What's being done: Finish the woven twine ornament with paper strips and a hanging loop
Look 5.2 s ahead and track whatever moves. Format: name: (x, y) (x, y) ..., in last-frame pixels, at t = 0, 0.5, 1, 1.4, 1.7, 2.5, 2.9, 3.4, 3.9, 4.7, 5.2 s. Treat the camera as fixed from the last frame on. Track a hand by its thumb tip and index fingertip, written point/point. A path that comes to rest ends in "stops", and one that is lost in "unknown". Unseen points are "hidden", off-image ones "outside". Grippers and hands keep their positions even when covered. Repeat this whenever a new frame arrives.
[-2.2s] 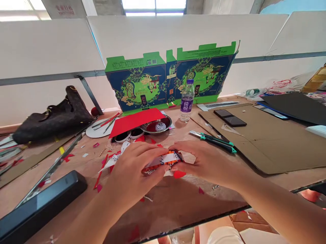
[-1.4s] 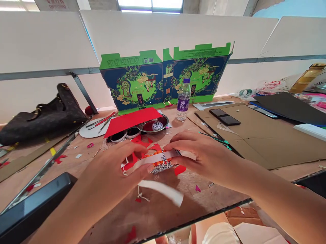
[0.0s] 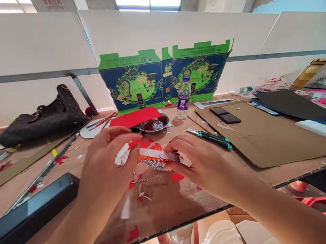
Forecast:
woven black-and-white twine ornament with orange rim: (154, 160) (157, 159) (161, 161) (164, 166) (159, 167) (160, 165) (162, 162) (162, 164) (163, 162) (163, 163) (166, 161)
long white paper strip: (153, 154) (155, 155) (164, 158) (166, 166) (165, 168) (164, 175) (162, 156) (164, 159) (163, 158) (163, 160) (165, 157)
left hand: (140, 147)/(140, 138) (151, 158)/(151, 146) (152, 160)/(151, 160) (150, 176)/(153, 182) (146, 176)/(149, 182) (151, 165)/(149, 166) (152, 158)/(155, 153) (152, 158)/(152, 156) (163, 165)/(161, 150) (166, 166)/(164, 152) (161, 164)/(159, 149)
right hand: (167, 164)/(168, 159) (166, 164)/(162, 155) (164, 169)/(158, 154) (163, 175)/(158, 160) (162, 178)/(157, 163) (166, 194)/(162, 166) (175, 171)/(168, 158) (178, 167)/(166, 156) (178, 158)/(168, 152) (179, 158)/(171, 158) (180, 166)/(172, 141)

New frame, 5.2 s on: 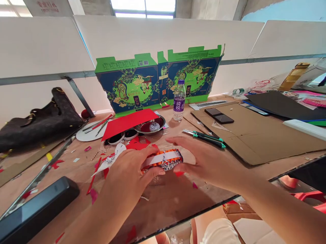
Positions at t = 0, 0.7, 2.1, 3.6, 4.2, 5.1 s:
woven black-and-white twine ornament with orange rim: (163, 161) (162, 160) (163, 169) (162, 158) (162, 166) (158, 159)
long white paper strip: (162, 157) (163, 155) (170, 167) (167, 163) (155, 149) (163, 156)
left hand: (158, 165)/(155, 150) (147, 170)/(144, 150) (157, 169)/(160, 167) (162, 167)/(162, 164) (156, 163)/(158, 162) (154, 156)/(156, 158)
right hand: (176, 166)/(168, 142) (181, 160)/(173, 150) (161, 179)/(156, 163) (171, 163)/(170, 166) (172, 161)/(170, 164) (171, 165)/(174, 166)

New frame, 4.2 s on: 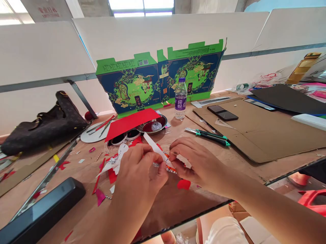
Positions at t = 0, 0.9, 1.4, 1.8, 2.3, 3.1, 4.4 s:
woven black-and-white twine ornament with orange rim: (164, 166) (160, 158) (160, 158) (162, 166) (166, 169) (167, 176) (158, 177)
long white paper strip: (157, 149) (164, 156) (158, 142) (171, 148) (170, 147) (183, 126) (173, 117)
left hand: (158, 162)/(160, 161) (156, 155)/(158, 158) (154, 152)/(154, 151) (160, 160)/(157, 146) (163, 165)/(155, 142) (159, 172)/(159, 153) (175, 143)/(170, 142)
right hand: (175, 161)/(172, 164) (173, 164)/(176, 166) (172, 161)/(176, 163) (179, 153)/(178, 153) (184, 157)/(182, 151) (193, 152)/(185, 138) (176, 124)/(164, 125)

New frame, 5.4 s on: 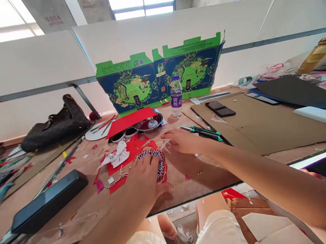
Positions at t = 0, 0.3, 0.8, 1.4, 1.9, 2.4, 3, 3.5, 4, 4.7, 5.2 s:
woven black-and-white twine ornament with orange rim: (150, 165) (145, 157) (136, 147) (147, 153) (141, 149) (145, 143) (127, 132) (131, 132) (146, 144) (145, 153) (147, 148)
long white paper strip: (166, 142) (163, 144) (140, 140) (148, 138) (144, 122) (141, 156) (168, 148) (163, 140) (152, 146) (147, 148) (149, 148)
left hand: (167, 182)/(159, 161) (142, 167)/(148, 150) (126, 149)/(133, 137) (144, 150)/(142, 142) (130, 139)/(133, 135) (143, 161)/(134, 131) (112, 133)/(115, 127) (118, 135)/(123, 130) (130, 141)/(134, 144) (147, 154)/(146, 143) (145, 154)/(145, 145)
right hand: (169, 147)/(160, 140) (167, 136)/(159, 129) (155, 133)/(160, 136) (163, 132)/(163, 133) (160, 129)/(161, 126) (156, 134)/(156, 143) (166, 123)/(165, 127) (156, 141)/(154, 138) (160, 133)/(163, 141) (161, 135)/(163, 136) (161, 139)/(158, 138)

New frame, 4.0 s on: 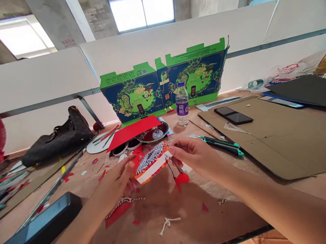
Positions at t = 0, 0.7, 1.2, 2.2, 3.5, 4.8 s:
woven black-and-white twine ornament with orange rim: (151, 161) (150, 175) (152, 168) (153, 178) (150, 169) (151, 171)
long white paper strip: (158, 165) (152, 168) (154, 168) (151, 179) (146, 176) (145, 175)
left hand: (132, 158)/(137, 159) (152, 176)/(151, 161) (149, 176)/(150, 163) (154, 180)/(156, 167) (149, 174)/(148, 163) (149, 176)/(150, 165)
right hand: (167, 149)/(172, 160) (170, 152)/(171, 153) (169, 156)/(165, 155) (171, 165)/(166, 174) (155, 186)/(163, 166) (165, 165)/(156, 159)

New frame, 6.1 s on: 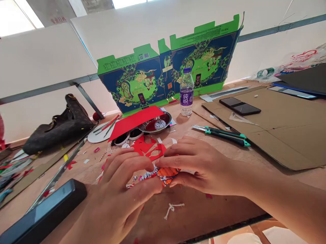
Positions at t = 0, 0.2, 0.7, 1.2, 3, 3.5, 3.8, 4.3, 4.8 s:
woven black-and-white twine ornament with orange rim: (159, 175) (159, 174) (161, 174) (161, 173) (173, 129) (179, 118) (180, 114) (176, 121) (172, 125)
long white paper strip: (155, 169) (158, 178) (155, 174) (157, 178) hidden (94, 161) (130, 172) (167, 183) hidden
left hand: (144, 181)/(162, 184) (145, 181)/(156, 183) (144, 181)/(161, 186) (137, 180)/(150, 180) unknown
right hand: (168, 182)/(158, 168) (169, 183)/(158, 166) (170, 183)/(159, 165) (170, 183)/(160, 164) (189, 111)/(182, 110) (194, 104)/(185, 104) (197, 102)/(188, 104) (192, 106)/(184, 104) (190, 108)/(181, 111)

